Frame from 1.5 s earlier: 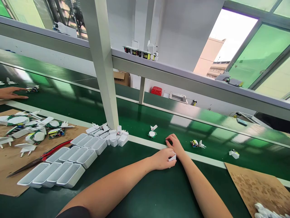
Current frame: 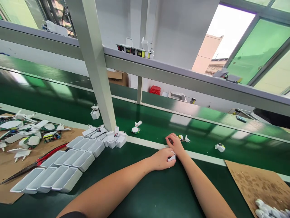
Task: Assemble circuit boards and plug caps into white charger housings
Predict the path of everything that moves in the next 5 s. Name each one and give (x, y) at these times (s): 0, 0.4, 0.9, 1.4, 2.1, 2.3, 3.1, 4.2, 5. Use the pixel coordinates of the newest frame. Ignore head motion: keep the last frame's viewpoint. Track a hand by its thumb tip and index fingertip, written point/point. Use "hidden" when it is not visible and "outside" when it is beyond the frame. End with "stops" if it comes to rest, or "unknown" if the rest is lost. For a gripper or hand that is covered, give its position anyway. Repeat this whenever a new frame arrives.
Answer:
white charger housing: (171, 157) (171, 157) (172, 157) (172, 157) (170, 154) (169, 152) (170, 156) (169, 153) (172, 155)
circuit board with white plug cap: (183, 139) (183, 139) (171, 136) (167, 135) (188, 152) (185, 154) (181, 157) (178, 151) (182, 148)
left hand: (175, 162)/(169, 162) (174, 160)/(169, 162) (173, 162)/(170, 161) (172, 162)/(170, 160) (173, 158)/(172, 153) (172, 156)/(171, 152) (176, 163)/(180, 153) (175, 162)/(175, 151) (175, 165)/(175, 152)
right hand: (167, 139)/(166, 140) (173, 135)/(169, 136) (172, 138)/(173, 132) (166, 138)/(167, 133) (191, 145)/(182, 146) (187, 146)/(178, 150) (181, 150)/(173, 151) (177, 155)/(178, 147) (184, 147)/(180, 145)

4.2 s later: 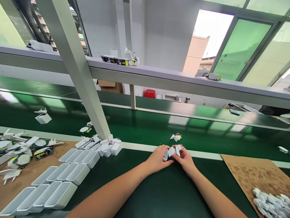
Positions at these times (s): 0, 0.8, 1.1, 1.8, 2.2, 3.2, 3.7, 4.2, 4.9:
left hand: (173, 163)/(171, 152) (173, 166)/(171, 152) (173, 165)/(172, 154) (173, 166)/(173, 155) (173, 166)/(173, 156) (173, 166)/(171, 158) (173, 166)/(172, 157) (173, 166)/(172, 156) (173, 169)/(170, 155)
right hand: (173, 155)/(174, 147) (179, 147)/(176, 145) (178, 149)/(175, 145) (176, 150)/(174, 147) (176, 150)/(174, 147) (177, 149)/(174, 148) (177, 149)/(174, 148) (178, 150)/(176, 146) (175, 160)/(176, 150)

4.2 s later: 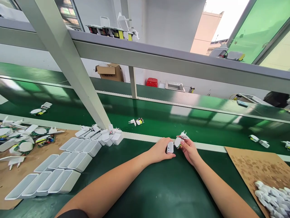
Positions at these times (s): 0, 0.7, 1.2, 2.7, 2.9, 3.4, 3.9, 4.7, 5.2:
circuit board with white plug cap: (179, 141) (178, 146) (174, 151) stops
right hand: (181, 142)/(179, 137) (178, 152)/(179, 142) (173, 157)/(174, 144) stops

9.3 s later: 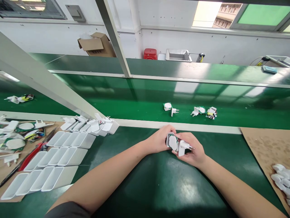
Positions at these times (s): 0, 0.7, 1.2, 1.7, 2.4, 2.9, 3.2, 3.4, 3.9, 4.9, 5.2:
white charger housing: (169, 140) (170, 140) (170, 141) (169, 142) (170, 142) (170, 143) (168, 133) (166, 129) (169, 133) (176, 130) (177, 128)
circuit board with white plug cap: (177, 144) (177, 143) (176, 144) (176, 144) (176, 144) (175, 145) (170, 134) (169, 127) (173, 128) (178, 125) (180, 122)
left hand: (174, 149)/(174, 136) (176, 152)/(173, 136) (176, 154)/(173, 137) (177, 155)/(174, 137) (175, 152)/(174, 137) (176, 153)/(175, 138) (178, 140)/(169, 129) (175, 135)/(167, 124) (174, 140)/(171, 127) (177, 138)/(177, 125) (175, 137)/(177, 123)
right hand: (175, 151)/(178, 136) (175, 151)/(179, 135) (174, 152)/(178, 136) (174, 152)/(177, 136) (173, 153)/(177, 136) (172, 151)/(173, 134) (173, 144)/(178, 130) (176, 143)/(173, 136) (172, 145)/(169, 133) (184, 128)/(179, 125) (182, 129)/(180, 124)

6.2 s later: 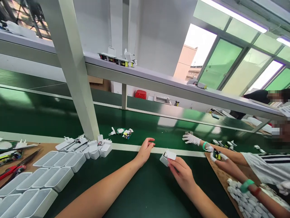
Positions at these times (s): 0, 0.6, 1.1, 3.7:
white charger housing: (166, 159) (167, 159) (171, 136) (146, 137)
circuit board with white plug cap: (170, 155) (170, 153) (173, 132) (147, 131)
left hand: (153, 142)/(154, 141) (153, 140)/(154, 140) (155, 141)/(154, 141) (126, 203)/(135, 184)
right hand: (170, 167)/(166, 160) (166, 164)/(162, 157) (165, 145)/(164, 134) unknown

